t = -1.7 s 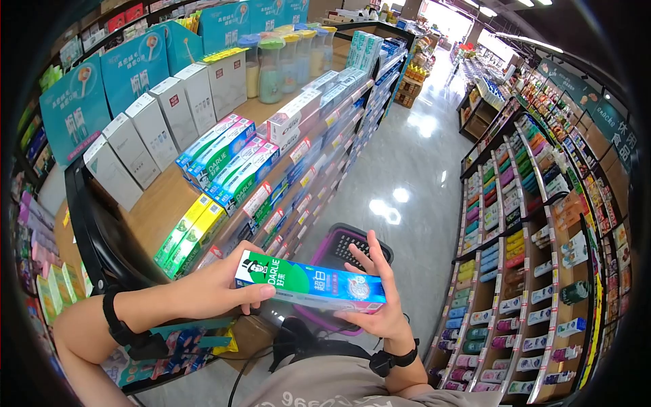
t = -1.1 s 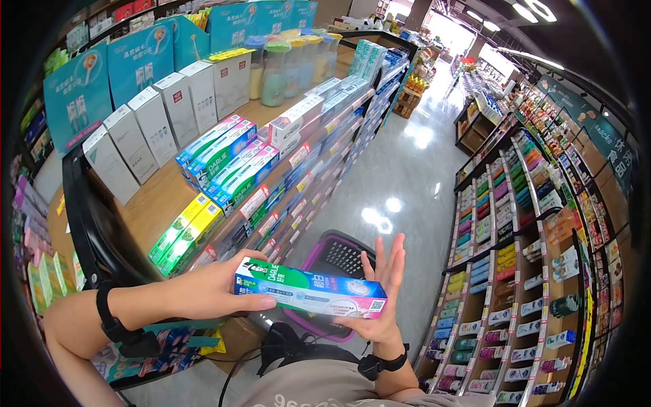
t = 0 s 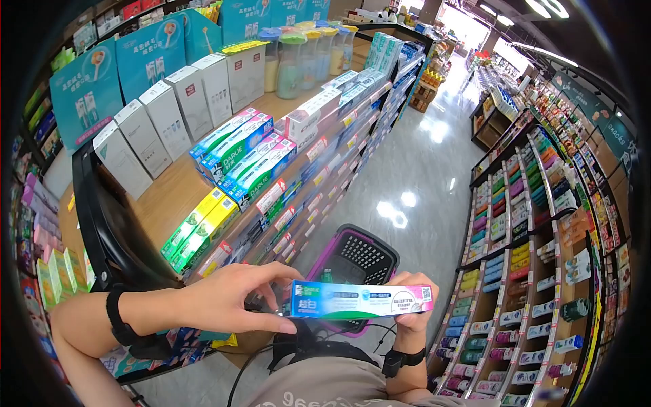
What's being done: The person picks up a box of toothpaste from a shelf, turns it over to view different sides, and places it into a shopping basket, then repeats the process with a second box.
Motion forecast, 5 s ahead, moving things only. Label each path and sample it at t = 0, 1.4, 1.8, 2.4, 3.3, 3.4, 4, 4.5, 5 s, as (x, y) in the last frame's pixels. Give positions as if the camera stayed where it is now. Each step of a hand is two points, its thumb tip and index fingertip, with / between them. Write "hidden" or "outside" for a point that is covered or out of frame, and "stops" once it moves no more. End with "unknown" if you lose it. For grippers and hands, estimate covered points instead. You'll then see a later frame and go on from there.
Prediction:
green and blue Darlie toothpaste box: (361, 300) (353, 306) (357, 317) (359, 290) (351, 291) (351, 289) (350, 292) stops
left hand: (292, 333)/(298, 285) (269, 310)/(276, 302) (274, 317)/(283, 308) (288, 351)/(276, 324) (283, 313)/(270, 291) (283, 310)/(267, 287) (283, 316)/(267, 288) (283, 318)/(270, 291) (282, 316)/(276, 277)

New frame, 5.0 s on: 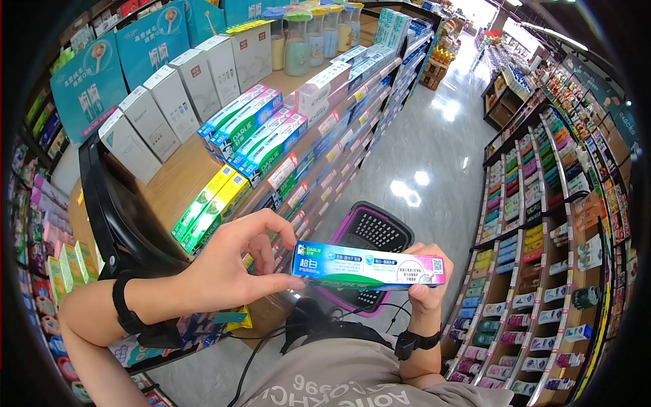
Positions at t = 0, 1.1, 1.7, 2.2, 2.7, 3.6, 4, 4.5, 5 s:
green and blue Darlie toothpaste box: (368, 267) (366, 270) (354, 276) (356, 269) (345, 269) (350, 251) (347, 251) (348, 257) (340, 260)
left hand: (294, 291)/(288, 249) (297, 296)/(304, 249) (299, 309)/(303, 265) (299, 293)/(304, 254) (293, 289)/(307, 251) (294, 269)/(297, 217) (297, 265)/(300, 223) (297, 249)/(301, 247) (289, 226)/(287, 259)
right hand: (409, 289)/(409, 258) (401, 294)/(405, 260) (391, 302)/(394, 261) (407, 303)/(421, 236) (390, 299)/(397, 250) (371, 289)/(452, 217) (375, 280)/(429, 216) (393, 281)/(406, 239) (386, 291)/(389, 245)

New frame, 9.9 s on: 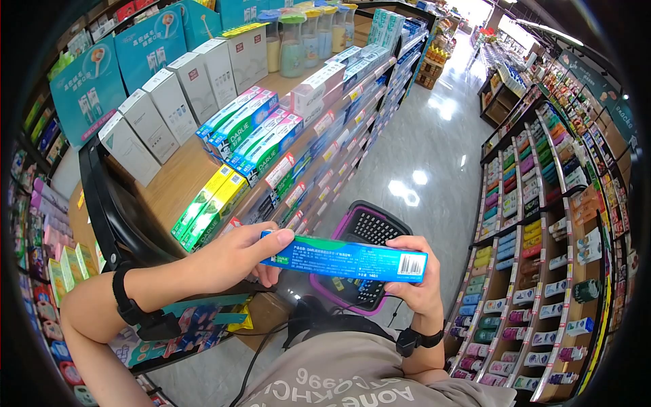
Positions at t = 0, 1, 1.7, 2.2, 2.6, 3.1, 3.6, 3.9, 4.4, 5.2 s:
green and blue Darlie toothpaste box: (344, 257) (342, 258) (342, 251) (349, 255) (344, 260) (340, 255) (347, 274) (349, 287) (350, 291) (352, 292)
left hand: (288, 231)/(281, 262) (289, 234)/(282, 261) (295, 250)/(296, 235) (294, 284)/(299, 236) (284, 279)/(296, 238) (266, 270)/(300, 240) (291, 298)/(325, 294) (292, 307)/(332, 328) (287, 307)/(332, 326) (299, 318)/(335, 301)
right hand: (377, 291)/(391, 244) (378, 289)/(390, 242) (378, 288)/(396, 228) (379, 279)/(419, 208) (375, 298)/(431, 197) (374, 306)/(426, 197) (409, 308)/(420, 194) (404, 320)/(409, 204) (401, 324)/(416, 207) (418, 270)/(399, 245)

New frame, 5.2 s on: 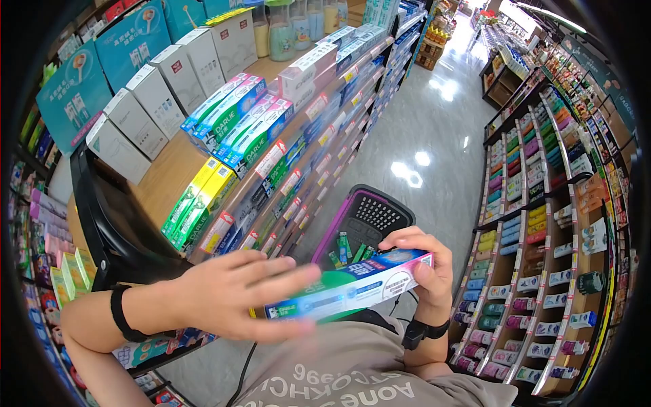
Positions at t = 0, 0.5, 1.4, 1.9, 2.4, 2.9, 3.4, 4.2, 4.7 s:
green and blue Darlie toothpaste box: (348, 287) (341, 276) (344, 280) (376, 230) (373, 279) (359, 253) stops
green and blue Darlie toothpaste box: (231, 108) (231, 108) (231, 108) (231, 108) (231, 108) (231, 108) (231, 108) (231, 108) (221, 119)
green and blue Darlie toothpaste box: (214, 99) (214, 99) (214, 99) (214, 99) (214, 99) (214, 99) (214, 99) (214, 99) (211, 112)
left hand: (286, 322)/(318, 312) (275, 301)/(291, 261) (278, 295)/(292, 253) (251, 291)/(271, 278) (252, 282)/(270, 268) (249, 284)/(266, 272) (237, 292)/(245, 282) (243, 288)/(243, 276) (248, 301)/(249, 284)
right hand: (416, 271)/(394, 242) (396, 281)/(388, 201) (404, 289)/(381, 227) (393, 229)/(395, 226) (375, 274)/(375, 279) (371, 268)/(379, 269) (384, 209)/(381, 209) (228, 118)/(188, 108) (230, 112)/(199, 106)

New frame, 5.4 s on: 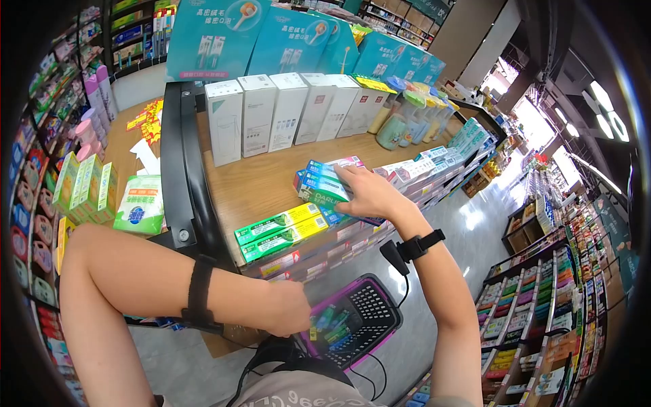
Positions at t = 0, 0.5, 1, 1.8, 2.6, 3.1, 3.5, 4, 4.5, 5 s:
green and blue Darlie toothpaste box: (334, 196) (341, 199) (347, 200) (416, 319) (387, 348) (376, 335) stops
left hand: (282, 334)/(288, 322) (283, 330)/(285, 324) (284, 325)/(291, 319) (331, 325)/(348, 300) (352, 351)/(379, 318) (345, 334)/(363, 304) (338, 333)/(359, 304) (340, 331)/(366, 300) (336, 327)/(362, 297) (333, 325)/(361, 295)
right hand: (341, 209)/(336, 169) (375, 232)/(381, 206) (376, 226)/(384, 210) (433, 348)/(455, 327) (407, 381)/(432, 350) (390, 369)/(419, 337) (381, 360)/(413, 332) (383, 364)/(417, 334) stops

